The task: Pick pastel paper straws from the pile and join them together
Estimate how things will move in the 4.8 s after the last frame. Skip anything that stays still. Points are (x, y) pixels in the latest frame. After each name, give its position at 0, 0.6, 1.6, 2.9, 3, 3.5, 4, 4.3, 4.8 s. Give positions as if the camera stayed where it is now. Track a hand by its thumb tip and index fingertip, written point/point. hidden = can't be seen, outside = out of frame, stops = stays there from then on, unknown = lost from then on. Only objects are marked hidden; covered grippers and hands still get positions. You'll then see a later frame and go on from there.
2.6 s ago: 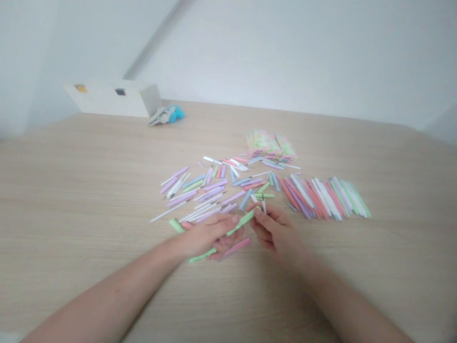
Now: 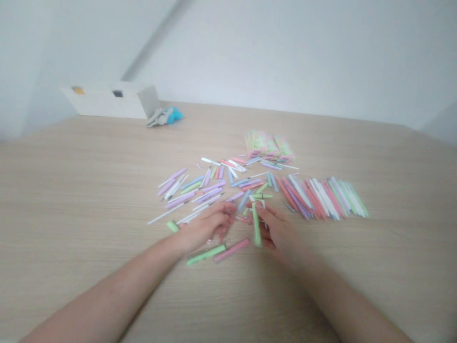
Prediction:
green pen barrel tube: (256, 226) (258, 223) (251, 218) (259, 216) (259, 216) (273, 220) (261, 225) (264, 226) (265, 227)
thin white pen refill: (264, 209) (267, 206) (265, 211) (273, 204) (273, 204) (278, 202) (258, 214) (261, 212) (262, 211)
small green pen clicker: hidden hidden hidden (231, 227) (229, 228) hidden hidden hidden (243, 222)
left hand: (230, 216)/(237, 213) (227, 224)/(246, 222) (225, 203)/(237, 208) (237, 219)/(244, 220) (237, 220)/(243, 219) (238, 218)/(241, 219) (242, 221)/(243, 231) (243, 225)/(246, 234) (243, 228)/(253, 216)
right hand: (255, 205)/(250, 210) (254, 210)/(253, 209) (254, 220)/(253, 217) (260, 211)/(258, 212) (259, 212)/(257, 213) (268, 202)/(268, 218) (244, 223)/(242, 223) (247, 221)/(246, 221) (249, 218)/(248, 220)

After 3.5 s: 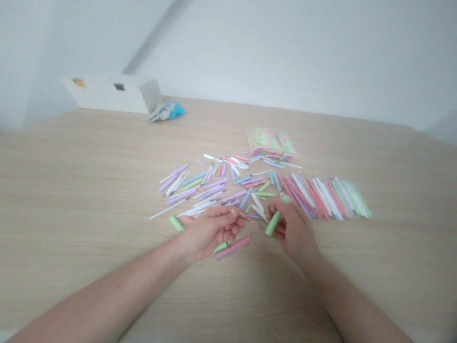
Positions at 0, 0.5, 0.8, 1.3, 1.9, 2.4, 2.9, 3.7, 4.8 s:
green pen barrel tube: (276, 218) (264, 223) (267, 225) (269, 225) (264, 229) (267, 226) (264, 226) (263, 208) (257, 211)
thin white pen refill: (282, 200) (261, 212) (265, 210) (266, 209) (260, 213) (262, 211) (260, 210) (282, 201) (273, 202)
left hand: (241, 215)/(244, 217) (246, 219)/(246, 229) (246, 222)/(249, 232) (247, 226)/(256, 214) (246, 230)/(252, 217) (245, 227)/(252, 215) (244, 220)/(245, 216) (238, 213)/(241, 210) (242, 219)/(238, 212)
right hand: (272, 200)/(272, 216) (247, 221)/(245, 221) (250, 218)/(249, 219) (253, 216)/(251, 218) (247, 221)/(247, 229) (249, 218)/(248, 225) (250, 216)/(249, 226) (275, 199)/(272, 205) (265, 207)/(264, 210)

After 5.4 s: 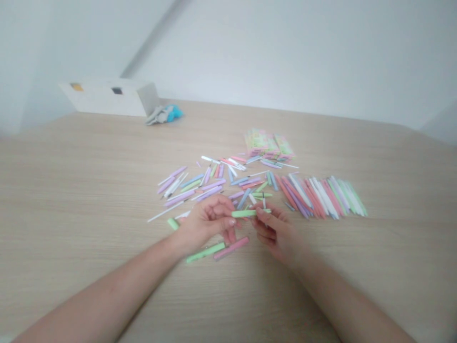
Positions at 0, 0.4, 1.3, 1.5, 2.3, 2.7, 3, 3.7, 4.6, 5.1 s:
green pen barrel tube: (250, 213) (242, 212) (234, 215) (233, 217) (229, 223) (215, 202) (210, 204) (215, 207) (224, 220) (224, 222)
thin white pen refill: (264, 205) (259, 218) (266, 205) (266, 205) (247, 216) (223, 186) (216, 183) (224, 187) (242, 213) (244, 214)
left hand: (237, 222)/(233, 212) (235, 213)/(237, 206) (237, 218)/(243, 215) (238, 221)/(244, 216) (241, 225)/(252, 215) (222, 196)/(227, 190) (217, 191)/(220, 188) (223, 196)/(226, 195) (235, 218)/(242, 220) (236, 221)/(243, 222)
right hand: (257, 210)/(256, 212) (254, 208)/(250, 216) (276, 200)/(269, 201) (275, 200)/(267, 200) (248, 214)/(242, 219) (268, 200)/(260, 199) (248, 216)/(239, 214) (240, 219)/(235, 220) (269, 202)/(266, 196) (264, 209)/(260, 206)

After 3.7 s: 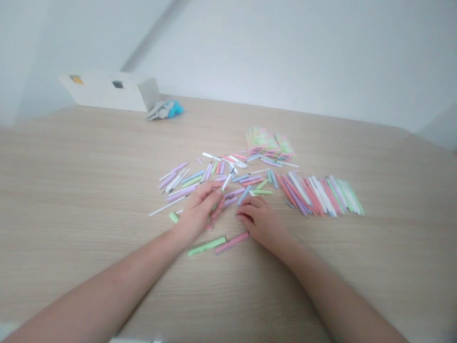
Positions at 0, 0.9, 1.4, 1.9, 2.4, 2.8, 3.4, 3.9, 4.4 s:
green pen barrel tube: (217, 202) (226, 215) (226, 217) (226, 217) (228, 219) (227, 218) (220, 209) stops
thin white pen refill: (226, 183) (243, 208) (245, 210) (245, 210) (246, 214) (245, 212) (237, 200) stops
left hand: (225, 192)/(227, 191) (237, 213)/(243, 215) (237, 216)/(244, 217) (237, 216)/(244, 218) (239, 220)/(246, 220) (237, 219)/(244, 214) (233, 207)/(235, 205) stops
right hand: (241, 215)/(236, 216) (270, 199)/(267, 193) (265, 205)/(261, 202) (267, 206)/(264, 204) (260, 212)/(254, 209) (259, 210)/(254, 204) (270, 196)/(262, 190) (265, 198)/(260, 192) (265, 199)/(265, 199)

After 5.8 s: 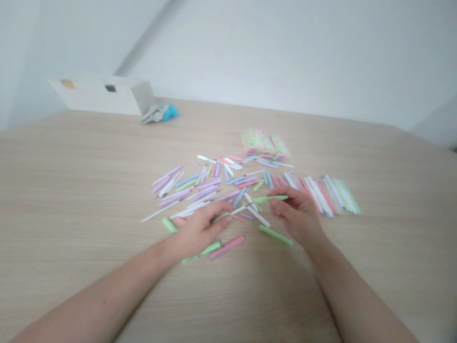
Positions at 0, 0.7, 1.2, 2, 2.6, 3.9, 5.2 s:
green tapered pen tip tube: (270, 199) (255, 210) (249, 215) (246, 219) stops
left hand: (231, 217)/(236, 217) (232, 223)/(239, 218) (232, 226)/(240, 219) (232, 228)/(239, 220) (230, 226)/(237, 220) stops
right hand: (272, 201)/(270, 196) (256, 212)/(255, 208) (250, 219)/(249, 214) (245, 219)/(247, 223) (248, 221)/(245, 214) (249, 216)/(250, 223) (248, 215)/(253, 230)

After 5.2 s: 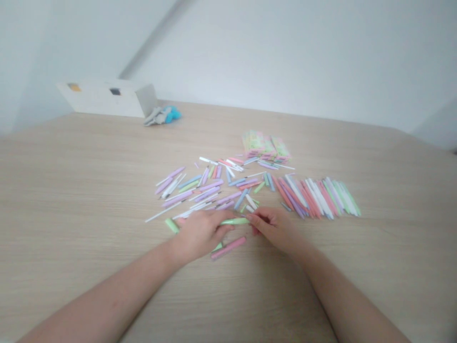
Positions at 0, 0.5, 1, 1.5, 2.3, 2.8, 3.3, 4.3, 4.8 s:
green pen barrel tube: (226, 222) (227, 222) (228, 220) (231, 212) (230, 208) (231, 211) (231, 209) (231, 212) (265, 193)
green tapered pen tip tube: (244, 221) (245, 220) (243, 220) (247, 214) (248, 208) (248, 212) (249, 209) (249, 214) (251, 181)
left hand: (230, 225)/(236, 218) (230, 225)/(236, 219) (232, 224)/(235, 214) (226, 213)/(229, 214) (224, 210)/(227, 210) (225, 212)/(230, 212) (224, 209)/(227, 212) (228, 214)/(231, 213) (219, 205)/(220, 191)
right hand: (249, 216)/(254, 232) (247, 224)/(244, 223) (248, 219)/(246, 226) (254, 215)/(254, 224) (256, 211)/(253, 208) (253, 215)/(249, 213) (257, 212)/(252, 207) (251, 218)/(248, 214) (273, 200)/(272, 201)

